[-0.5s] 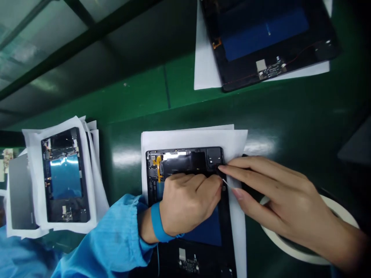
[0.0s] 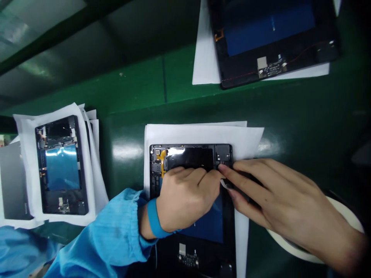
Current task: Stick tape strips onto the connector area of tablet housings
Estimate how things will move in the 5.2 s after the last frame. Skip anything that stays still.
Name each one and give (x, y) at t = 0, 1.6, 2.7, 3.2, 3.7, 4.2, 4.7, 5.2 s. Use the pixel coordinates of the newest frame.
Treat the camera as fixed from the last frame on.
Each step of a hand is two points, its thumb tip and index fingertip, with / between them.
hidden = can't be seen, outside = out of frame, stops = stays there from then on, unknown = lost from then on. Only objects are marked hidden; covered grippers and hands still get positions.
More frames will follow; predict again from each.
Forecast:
small white tape strip: (224, 184) (221, 165) stops
small white tape strip: hidden hidden hidden hidden outside (136, 168) stops
left hand: (217, 177)/(216, 181) (214, 171)/(208, 176) (220, 165)/(219, 169) (214, 187)/(211, 188) (165, 182)/(163, 162) (163, 183)/(163, 164) stops
right hand: (229, 187)/(223, 170) (226, 176)/(225, 174) unknown

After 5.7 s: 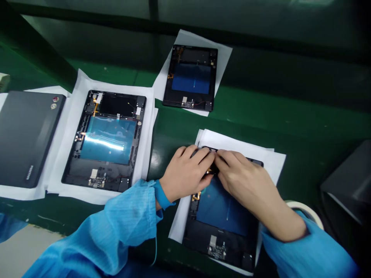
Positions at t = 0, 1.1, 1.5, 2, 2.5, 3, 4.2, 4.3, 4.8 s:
black tablet housing with white paper liner: (191, 78) (208, 89) (279, 235) (234, 209) (241, 218) stops
small white tape strip: hidden hidden hidden outside outside outside (310, 197) (313, 200) (328, 206)
left hand: (212, 174)/(214, 155) (204, 150)/(189, 125) outside/(215, 214) (200, 255)/(186, 211) (207, 253)/(214, 229) (231, 247)/(235, 232) (278, 196)/(260, 192) (278, 192)/(261, 191) (280, 193)/(272, 191)
right hand: (226, 167)/(217, 161) (244, 119)/(240, 115) outside outside/(244, 269) outside outside (288, 198)/(280, 186) (290, 199)/(283, 186) (294, 201)/(284, 183)

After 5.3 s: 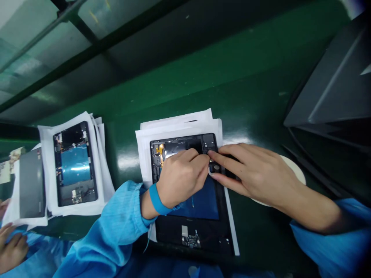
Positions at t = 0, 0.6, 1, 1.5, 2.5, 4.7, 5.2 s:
small white tape strip: (210, 171) (206, 170) (206, 171) (208, 167) (208, 153) (207, 159) (207, 159)
left hand: (207, 161)/(205, 164) (201, 156)/(203, 160) (203, 157)/(201, 164) (203, 158)/(202, 163) (202, 157)/(202, 160) (171, 170)/(171, 163) (162, 171)/(162, 156)
right hand: (212, 171)/(211, 154) (213, 171)/(211, 158) (216, 170)/(207, 158) (216, 170)/(208, 162) (215, 158)/(209, 155) unknown

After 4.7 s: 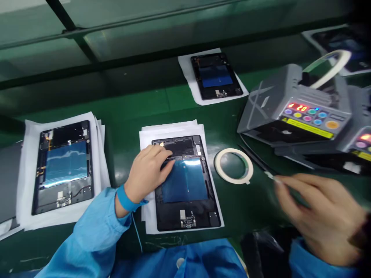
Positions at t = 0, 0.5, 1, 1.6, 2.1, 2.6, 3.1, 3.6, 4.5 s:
black tablet housing with white paper liner: (216, 76) (216, 76) (216, 76) (216, 76) (216, 76) (181, 90) (177, 87) (194, 176) (183, 172)
left hand: (174, 160)/(173, 155) (163, 164)/(163, 153) (163, 164)/(163, 155) (162, 164)/(162, 155) (163, 164)/(163, 150) (164, 165)/(164, 155) (164, 165)/(164, 155) (141, 145)/(143, 136) (149, 146)/(156, 132)

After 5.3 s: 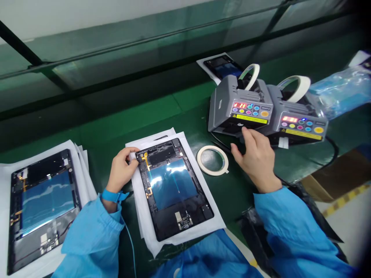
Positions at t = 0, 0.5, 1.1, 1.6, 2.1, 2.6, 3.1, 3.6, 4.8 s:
small white tape strip: (240, 124) (239, 126) (237, 133) (183, 150) (183, 146) (185, 149) (184, 158) (183, 158) (180, 149)
left hand: (134, 161)/(139, 152) (134, 161)/(140, 152) (135, 162)/(141, 153) (186, 163)/(178, 164) (182, 154)/(180, 159) stops
right hand: (234, 147)/(242, 127) (238, 140)/(241, 126) (237, 142)/(234, 140) (188, 153)/(185, 152) (189, 150)/(184, 148) (189, 153)/(187, 149) (188, 159)/(183, 151) (187, 159)/(183, 152) (186, 154)/(181, 150)

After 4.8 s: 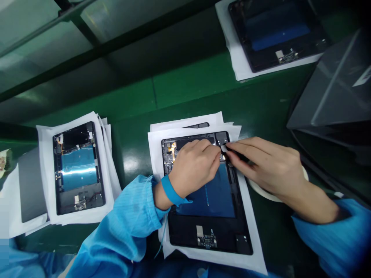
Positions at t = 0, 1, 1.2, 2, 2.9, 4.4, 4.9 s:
small white tape strip: (224, 148) (225, 149) (224, 151) (221, 151) (222, 150) (224, 159) hidden
left hand: (220, 154)/(217, 156) (219, 153)/(217, 156) (219, 154)/(216, 156) (220, 153)/(215, 157) (219, 153)/(215, 157) (172, 168)/(172, 157) (172, 170)/(174, 153)

